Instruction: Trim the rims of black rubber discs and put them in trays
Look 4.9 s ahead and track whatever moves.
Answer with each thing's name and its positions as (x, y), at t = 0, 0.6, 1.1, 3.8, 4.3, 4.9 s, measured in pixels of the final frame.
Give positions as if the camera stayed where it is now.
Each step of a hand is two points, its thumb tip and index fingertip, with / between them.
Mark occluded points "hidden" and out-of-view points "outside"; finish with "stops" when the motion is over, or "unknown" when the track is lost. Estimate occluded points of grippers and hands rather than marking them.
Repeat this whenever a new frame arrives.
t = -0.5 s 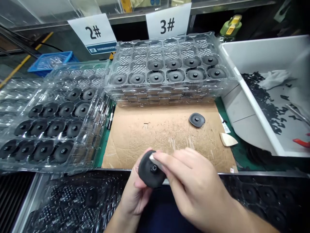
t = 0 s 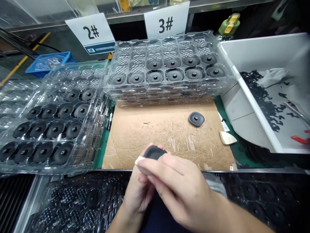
black rubber disc: (154, 157) (155, 165) (153, 171) (78, 197) stops
white wedge-shaped pad: (140, 162) (161, 149) (179, 146) hidden (175, 144) (175, 144)
left hand: (149, 172)/(150, 149) (140, 169)/(148, 150) (131, 169)/(154, 154) outside (105, 196)/(109, 184) (165, 110)/(172, 105)
right hand: (162, 181)/(144, 166) (177, 160)/(162, 151) (185, 149)/(180, 141) unknown

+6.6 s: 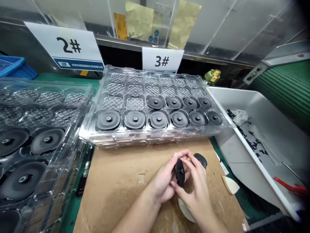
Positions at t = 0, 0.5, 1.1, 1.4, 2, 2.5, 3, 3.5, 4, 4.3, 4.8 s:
black rubber disc: (180, 172) outside outside outside outside outside (286, 216) (290, 219) hidden hidden hidden
black rubber disc: (201, 161) (201, 161) (201, 161) (201, 161) (201, 161) (201, 161) (201, 161) (201, 161) (201, 161) (199, 167) outside
white wedge-shaped pad: (185, 208) (185, 208) (184, 202) (188, 218) (187, 217) (184, 211) stops
left hand: (177, 154)/(187, 152) outside outside outside outside outside/(187, 225) (162, 209)/(154, 196) (158, 206)/(154, 196) (155, 208)/(155, 198) (156, 223)/(152, 207) outside
right hand: (173, 181)/(182, 160) outside/(194, 228) (190, 216)/(182, 197) outside/(189, 217) outside/(197, 224) outside (265, 208)/(282, 198) (263, 209)/(291, 203) (234, 205)/(238, 188) (203, 181)/(212, 160) outside

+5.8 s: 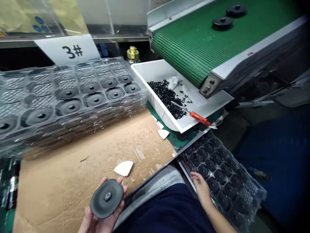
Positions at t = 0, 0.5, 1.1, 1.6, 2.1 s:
black rubber disc: (107, 197) (94, 190) (79, 181) stops
black rubber disc: (203, 171) (203, 156) (195, 180) (165, 185) (160, 186)
right hand: (193, 174)/(192, 173) (199, 156)/(202, 152) (192, 179)/(187, 174) (192, 129)/(196, 122) (186, 138)/(190, 129)

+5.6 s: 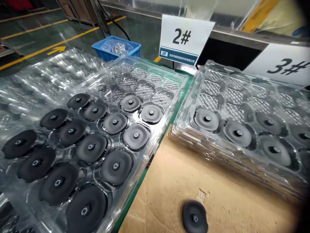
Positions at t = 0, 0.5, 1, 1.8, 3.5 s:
black rubber disc: (195, 217) (195, 217) outside outside hidden

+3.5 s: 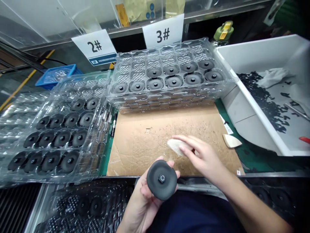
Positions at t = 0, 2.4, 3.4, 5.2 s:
black rubber disc: (162, 179) hidden (151, 174) (128, 230)
white wedge-shaped pad: (176, 146) (141, 181) (186, 151) (188, 149)
right hand: (180, 150)/(171, 141) (167, 181)/(150, 178) (192, 154)/(185, 145) unknown

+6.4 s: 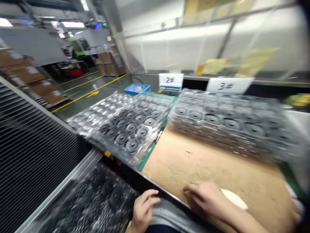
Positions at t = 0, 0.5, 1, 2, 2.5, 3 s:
black rubber disc: hidden hidden hidden hidden (213, 231) (197, 185)
left hand: (149, 200)/(157, 200) (198, 172)/(199, 171) (203, 175)/(206, 175) (204, 196)/(208, 198) (209, 231)/(207, 198) (193, 180)/(195, 172)
right hand: (193, 188)/(186, 191) outside unknown

